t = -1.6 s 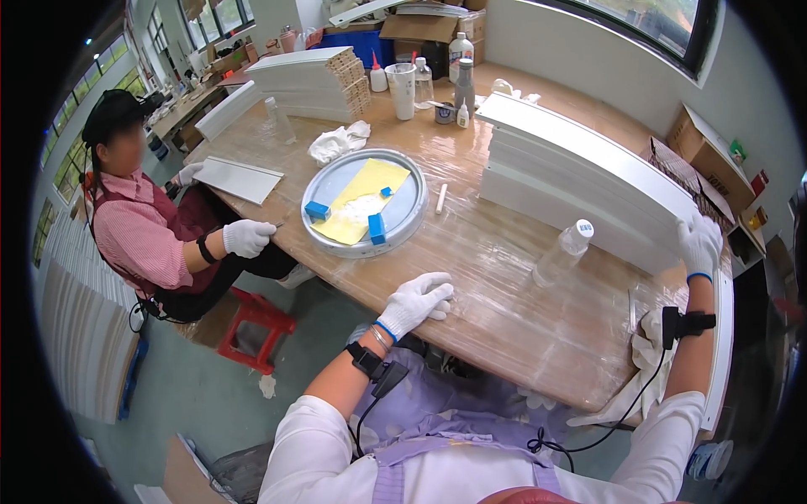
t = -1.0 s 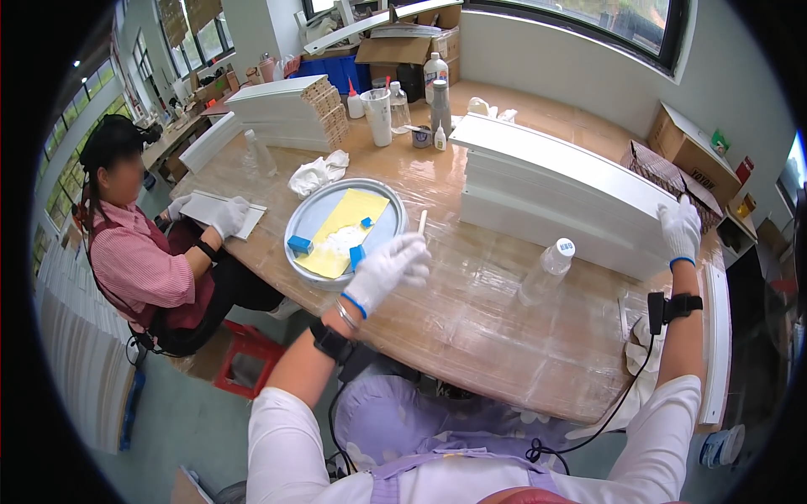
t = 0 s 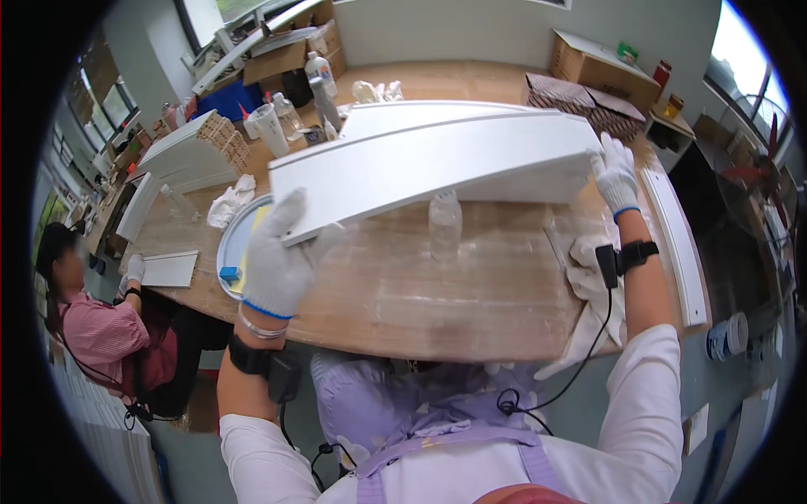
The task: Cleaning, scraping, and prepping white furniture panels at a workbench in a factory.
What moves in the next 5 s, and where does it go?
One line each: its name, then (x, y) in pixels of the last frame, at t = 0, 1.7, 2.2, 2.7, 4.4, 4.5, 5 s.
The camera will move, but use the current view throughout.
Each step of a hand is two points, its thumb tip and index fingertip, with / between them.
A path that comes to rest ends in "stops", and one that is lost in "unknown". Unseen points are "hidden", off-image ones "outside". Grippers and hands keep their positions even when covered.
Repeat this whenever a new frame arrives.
white grooved furniture panel: (435, 164) (429, 360) (413, 368) (433, 357) (429, 387) (429, 389) (427, 395)
white cleaning rag: (593, 283) (356, 390) (351, 438) (615, 284) stops
thin metal scraper blade: (555, 246) (555, 246) (555, 246) (555, 246) (463, 299) (478, 284) (483, 287)
left hand: (293, 195)/(317, 187) (292, 410)/(335, 393) (322, 420)/(333, 393) (322, 421)/(340, 409) (348, 469)/(376, 447) (348, 469)/(377, 446) (341, 465)/(373, 434)
right hand: (591, 152)/(604, 137) (358, 385)/(347, 355) (343, 456)/(318, 448) (626, 248)/(624, 230) (492, 304)/(479, 287) (494, 301)/(482, 284) (476, 317)/(473, 295)

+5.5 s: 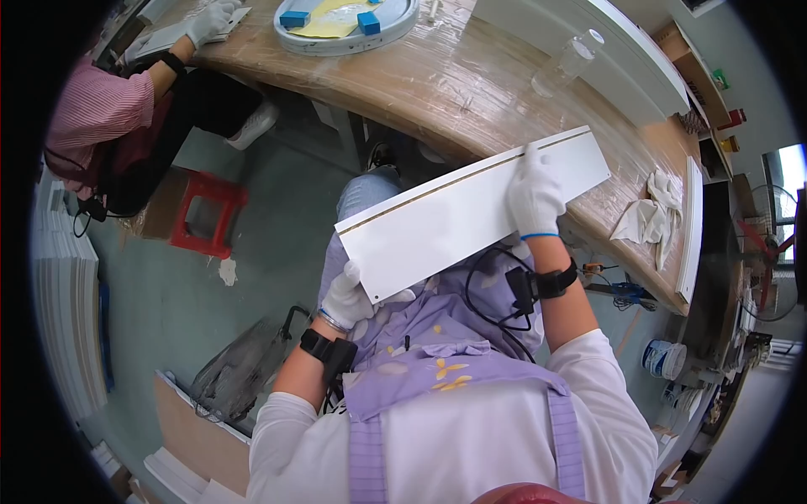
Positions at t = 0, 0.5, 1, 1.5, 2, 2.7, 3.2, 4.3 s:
white grooved furniture panel: (473, 209) (465, 216) (471, 212) (461, 214) (472, 209) (467, 208) (466, 205) (459, 197)
thin metal scraper blade: (527, 145) (481, 156) (425, 176) (473, 161) hidden hidden hidden (371, 232)
left hand: (350, 263)/(392, 242) (360, 266)/(402, 245) (354, 262)/(399, 239) (322, 237)/(400, 229) (326, 236)/(403, 232) (320, 232)/(389, 218) (314, 237)/(391, 222) (300, 237)/(384, 208)
right hand: (512, 174)/(518, 151) (475, 192)/(478, 156) (427, 212)/(424, 175) (467, 198)/(472, 166) (394, 242)/(380, 212) (384, 273)/(361, 259) (398, 274)/(376, 256) (413, 254)/(387, 239)

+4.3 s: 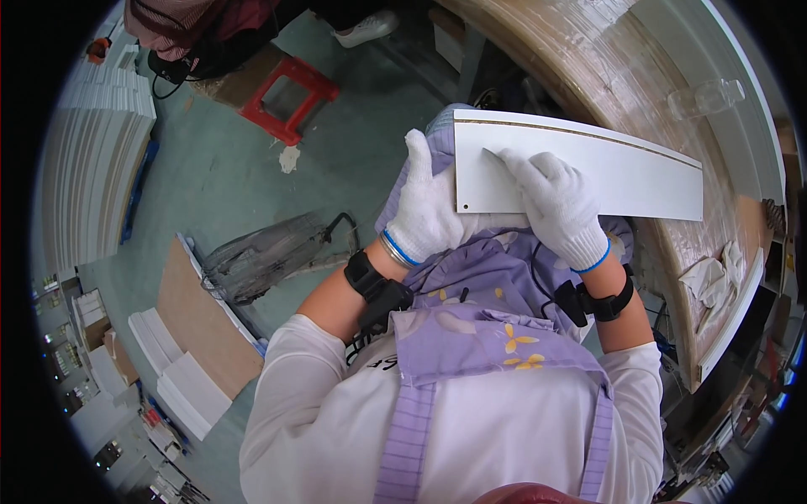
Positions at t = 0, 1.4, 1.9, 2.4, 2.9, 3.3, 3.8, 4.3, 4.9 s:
white grooved furniture panel: (586, 164) (599, 168) (602, 165) (596, 177) (535, 183) (563, 169) (589, 201) (550, 189) (549, 197)
thin metal scraper blade: (492, 155) (510, 169) (461, 171) (650, 184) (625, 157) (716, 214) (705, 227) (693, 213) (676, 195)
left hand: (406, 132)/(503, 142) (415, 121)/(528, 129) (413, 117)/(526, 125) (477, 171)/(492, 154) (381, 194)/(398, 191) (406, 217)/(412, 182) (416, 174)/(395, 124) (415, 192)/(419, 164) (416, 207)/(415, 179)
right hand: (516, 200)/(498, 172) (510, 220)/(511, 176) (489, 223)/(477, 177) (652, 205)/(655, 198) (627, 183)/(623, 164) (712, 212)/(712, 209) (700, 238)/(705, 234) (604, 190)/(605, 177) (676, 217)/(687, 197)

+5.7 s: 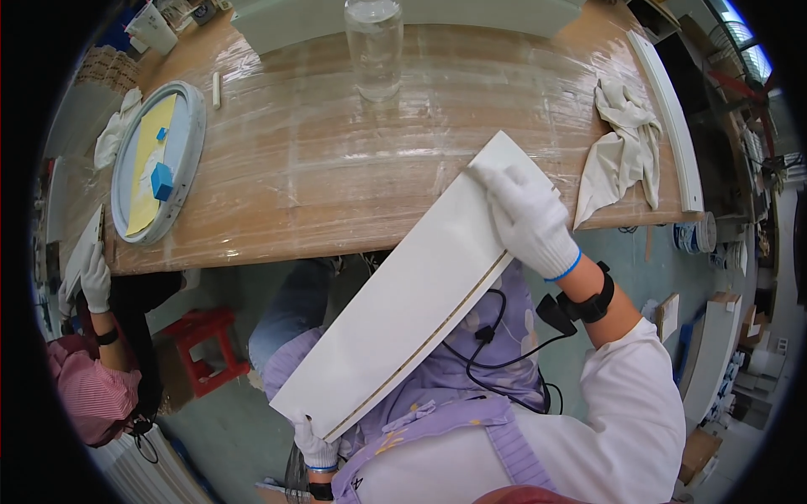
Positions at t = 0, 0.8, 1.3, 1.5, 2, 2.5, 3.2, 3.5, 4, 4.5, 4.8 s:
white grooved furniture panel: (416, 287) (409, 291) (401, 289) (397, 292) (387, 309) (387, 302) (388, 298) (379, 304) (402, 269) (407, 245) (407, 244)
thin metal scraper blade: (474, 173) (500, 142) (476, 158) (434, 219) (356, 332) (305, 406) (300, 409) (387, 295) (343, 345) (447, 244) (568, 156)
left hand: (292, 413)/(307, 392) (298, 403)/(312, 384) (300, 386)/(311, 356) (276, 384)/(317, 341) (275, 383)/(325, 333) (279, 379)/(324, 331) (268, 390)/(304, 348) (263, 395)/(301, 340) (276, 398)/(299, 351) (297, 382)/(305, 359) (297, 385)/(305, 364)
right hand: (498, 195)/(480, 164) (513, 167)/(504, 135) (481, 184)/(482, 147) (326, 364)/(308, 349) (316, 376)/(287, 366) (340, 396)/(322, 386) (342, 402)/(313, 390) (410, 317)/(375, 296) (384, 348)/(357, 333) (502, 249)/(476, 233) (567, 180)/(563, 160)

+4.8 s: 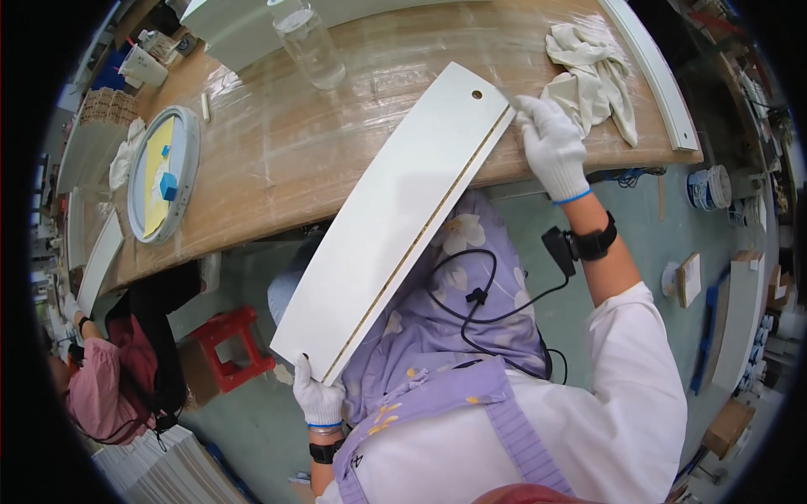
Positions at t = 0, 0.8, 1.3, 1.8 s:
thin metal scraper blade: (509, 100) (519, 86) (504, 91) (485, 97)
right hand: (515, 124)/(505, 105) (527, 102)/(524, 91) (521, 105)/(520, 94) (512, 116)/(512, 106)

